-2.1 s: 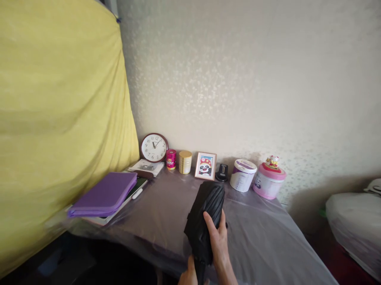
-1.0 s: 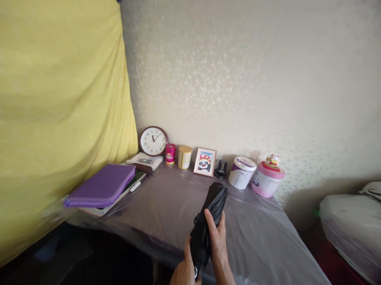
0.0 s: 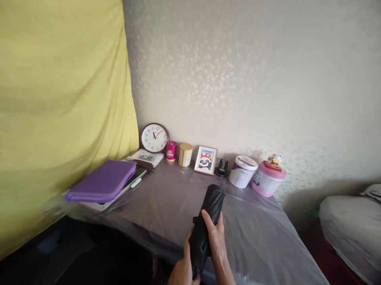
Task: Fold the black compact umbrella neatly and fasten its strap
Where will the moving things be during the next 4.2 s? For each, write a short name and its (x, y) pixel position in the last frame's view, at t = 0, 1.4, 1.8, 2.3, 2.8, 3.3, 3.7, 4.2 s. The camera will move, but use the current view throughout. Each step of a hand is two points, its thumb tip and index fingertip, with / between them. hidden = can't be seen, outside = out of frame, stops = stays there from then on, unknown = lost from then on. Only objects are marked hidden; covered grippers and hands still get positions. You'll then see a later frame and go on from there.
black compact umbrella: (206, 228) (205, 231) (205, 227) (199, 220) (197, 219) stops
left hand: (202, 276)/(191, 238) (201, 281)/(195, 242) (200, 264)/(187, 223) (193, 243)/(194, 217) (191, 239)/(196, 217) (189, 244)/(193, 222) (178, 256)/(185, 224) (173, 255)/(189, 225)
right hand: (205, 211)/(210, 206) (209, 212)/(207, 210) (205, 213)/(208, 210) (203, 215)/(208, 204) (207, 223)/(204, 223) (194, 214)/(192, 214) (204, 206)/(200, 205) (203, 217)/(198, 214)

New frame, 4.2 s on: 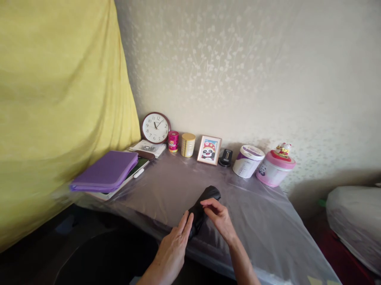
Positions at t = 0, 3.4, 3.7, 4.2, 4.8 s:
black compact umbrella: (200, 211) (211, 198) (214, 209) (218, 216) (216, 222)
left hand: (177, 242)/(192, 215) (200, 222)/(201, 209) (193, 226)/(198, 208) (195, 234)/(197, 211) (182, 238)/(195, 213)
right hand: (206, 208)/(202, 204) (229, 211)/(228, 217) (244, 240)/(246, 245) (250, 209)/(244, 200) (219, 191)/(213, 190)

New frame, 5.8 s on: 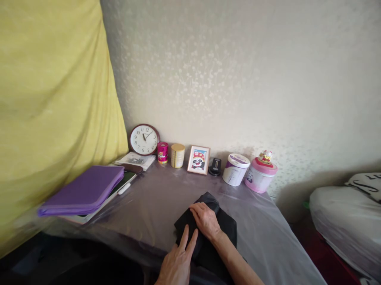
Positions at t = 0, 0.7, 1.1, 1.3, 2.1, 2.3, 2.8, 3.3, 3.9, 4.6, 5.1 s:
black compact umbrella: (204, 233) (203, 233) (205, 231) (205, 230) (202, 231) (201, 229) (200, 229) (200, 227) (201, 229) (201, 227) (200, 226)
left hand: (177, 261)/(196, 231) (178, 261)/(196, 230) (179, 261)/(192, 227) (179, 263)/(192, 227) (180, 267)/(190, 232) (181, 264)/(188, 235) (185, 263)/(196, 232) (181, 257)/(192, 229) (181, 260)/(192, 227) (185, 252)/(188, 223) (186, 246)/(187, 220)
right hand: (192, 211)/(189, 211) (205, 197)/(201, 200) (232, 206)/(229, 207) (234, 229)/(232, 230) (197, 205)/(197, 200) (194, 207)/(196, 200) (188, 210)/(184, 215) (194, 221)/(188, 218) (209, 192)/(206, 193) (226, 226)/(225, 226) (225, 223)/(223, 231)

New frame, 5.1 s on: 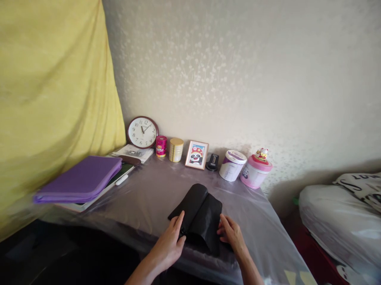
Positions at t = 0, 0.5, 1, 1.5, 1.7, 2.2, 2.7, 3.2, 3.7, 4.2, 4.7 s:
black compact umbrella: (196, 216) (196, 217) (193, 217) (193, 215) (193, 214) (192, 216) (193, 216) (189, 216) (189, 214) (188, 215) (185, 216)
left hand: (183, 234)/(184, 211) (181, 239)/(183, 213) (180, 240)/(183, 219) (177, 245)/(192, 217) (175, 243)/(189, 216) (176, 242)/(185, 212) (175, 238)/(181, 210) (172, 239)/(177, 211) (172, 239)/(176, 211) (172, 241)/(176, 212) (171, 242)/(175, 218)
right hand: (221, 214)/(218, 221) (213, 196)/(211, 201) (191, 190)/(193, 187) (187, 195)/(184, 198) (184, 207)/(179, 207) (193, 188)/(188, 190) (221, 202)/(218, 201) (214, 212)/(212, 215) (211, 206)/(210, 206) (201, 191)/(198, 192) (183, 191)/(184, 187)

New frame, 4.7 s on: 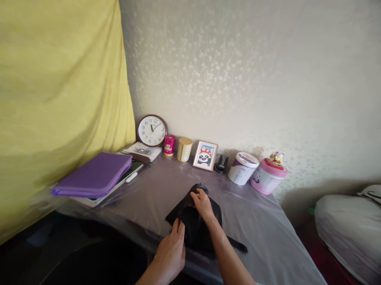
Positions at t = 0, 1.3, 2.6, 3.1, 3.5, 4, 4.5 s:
left hand: (179, 246)/(184, 221) (179, 243)/(187, 214) (179, 241)/(184, 212) (180, 242)/(184, 218) (178, 244)/(184, 220) (173, 244)/(188, 216) (171, 243)/(185, 213)
right hand: (192, 193)/(192, 189) (200, 184)/(196, 186) (208, 194)/(206, 197) (192, 191)/(193, 187) (189, 195)/(185, 196) (189, 207)/(183, 205) (199, 185)/(196, 183)

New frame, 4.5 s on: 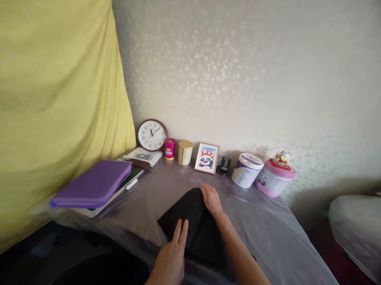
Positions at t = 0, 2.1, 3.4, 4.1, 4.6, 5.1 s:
black compact umbrella: (193, 225) (204, 229) stops
left hand: (172, 256)/(186, 222) (182, 260)/(181, 224) (181, 262)/(187, 231) (181, 260)/(197, 230) (178, 262)/(196, 228) (181, 263)/(190, 226)
right hand: (201, 190)/(197, 188) (218, 240)/(211, 233) (194, 203)/(194, 198) (191, 219)/(186, 222) (199, 192)/(195, 197) (232, 211)/(228, 214)

